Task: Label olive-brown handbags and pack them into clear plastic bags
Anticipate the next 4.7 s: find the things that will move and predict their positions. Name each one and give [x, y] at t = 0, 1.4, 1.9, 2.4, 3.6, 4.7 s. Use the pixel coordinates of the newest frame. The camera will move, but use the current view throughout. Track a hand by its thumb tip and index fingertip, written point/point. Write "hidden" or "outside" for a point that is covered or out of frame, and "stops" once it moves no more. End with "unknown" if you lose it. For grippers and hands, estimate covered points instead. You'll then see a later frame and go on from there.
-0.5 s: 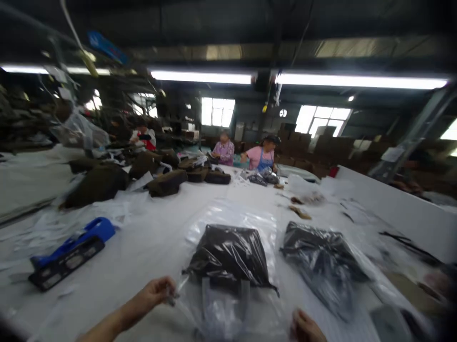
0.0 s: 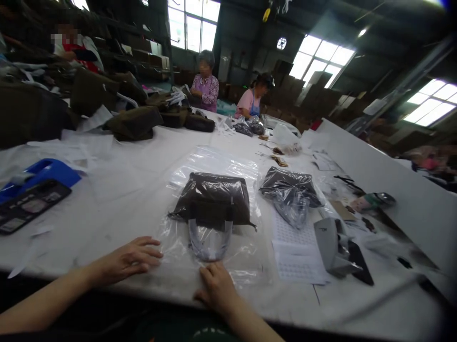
olive-brown handbag in clear plastic wrapping: [212, 207] [212, 207] [212, 207] [212, 207] [215, 217] [211, 225]
right hand: [198, 295]/[200, 273] [326, 269]/[321, 267] [363, 252]/[365, 253] [316, 240]/[320, 249] [246, 257]/[239, 254] [227, 248]/[225, 255]

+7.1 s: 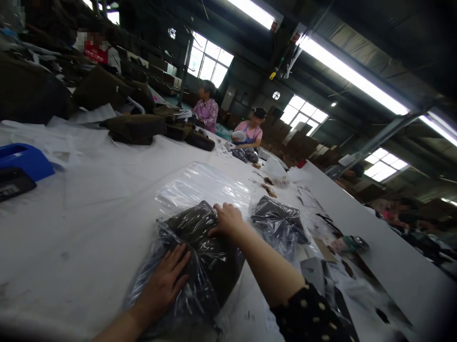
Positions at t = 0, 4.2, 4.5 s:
olive-brown handbag with hang tag: [136, 128] [153, 132] [158, 143]
left hand: [184, 276]/[190, 253] [165, 131]/[163, 132] unknown

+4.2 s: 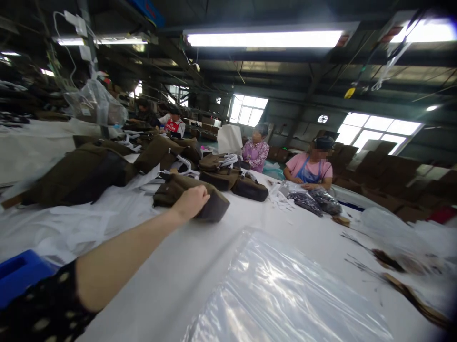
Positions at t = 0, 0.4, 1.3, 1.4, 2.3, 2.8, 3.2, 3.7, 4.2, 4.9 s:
olive-brown handbag with hang tag: [194, 198] [198, 227] hidden hidden hidden hidden hidden hidden hidden hidden

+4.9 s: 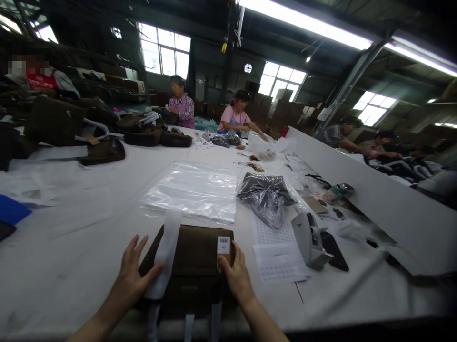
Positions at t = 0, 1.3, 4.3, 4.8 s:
olive-brown handbag with hang tag: [189, 266] [191, 253] hidden [194, 257]
clear plastic bag: hidden [192, 185] hidden [196, 253]
left hand: [158, 261]/[153, 238] [169, 206]/[177, 199] unknown
right hand: [224, 257]/[234, 239] [213, 213]/[211, 206] unknown

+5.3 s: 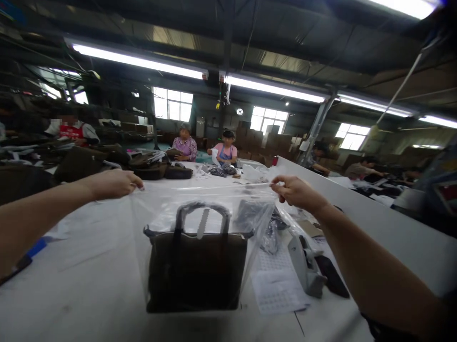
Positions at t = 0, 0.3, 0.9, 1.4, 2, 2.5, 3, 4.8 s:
olive-brown handbag with hang tag: [196, 268] [202, 271] [203, 275] [199, 239] [195, 257] stops
clear plastic bag: [200, 245] [203, 248] [207, 264] [197, 259] [184, 284] [194, 271] stops
white sheet of sticker labels: [278, 291] [278, 291] [278, 291] [278, 291] [278, 291] [279, 289] [280, 293] [282, 271]
left hand: [136, 188]/[143, 188] [135, 190]/[140, 188] [165, 222]/[170, 225] [155, 261]/[154, 271] [164, 270]/[174, 269] [262, 269]/[252, 265] [263, 278]/[256, 268] unknown
right hand: [272, 189]/[271, 191] [275, 192]/[278, 195] [258, 235]/[259, 234] [240, 262]/[239, 273] [279, 288]/[274, 276] [297, 302]/[299, 292] [294, 297]/[295, 289] [298, 281]/[300, 285]

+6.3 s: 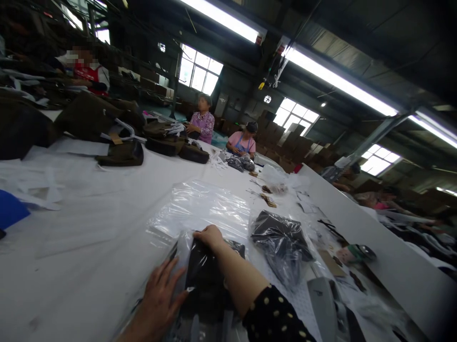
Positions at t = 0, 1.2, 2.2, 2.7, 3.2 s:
olive-brown handbag with hang tag: [204, 280] [210, 264] [225, 238] [212, 269] [210, 288]
clear plastic bag: [200, 285] [208, 246] [213, 241] [192, 294] [195, 298]
left hand: [180, 290]/[181, 269] [174, 244]/[174, 211] [173, 248]/[169, 256] outside [193, 294]/[189, 294]
right hand: [195, 236]/[203, 233] [304, 240]/[285, 246] [295, 277]/[287, 282] outside outside

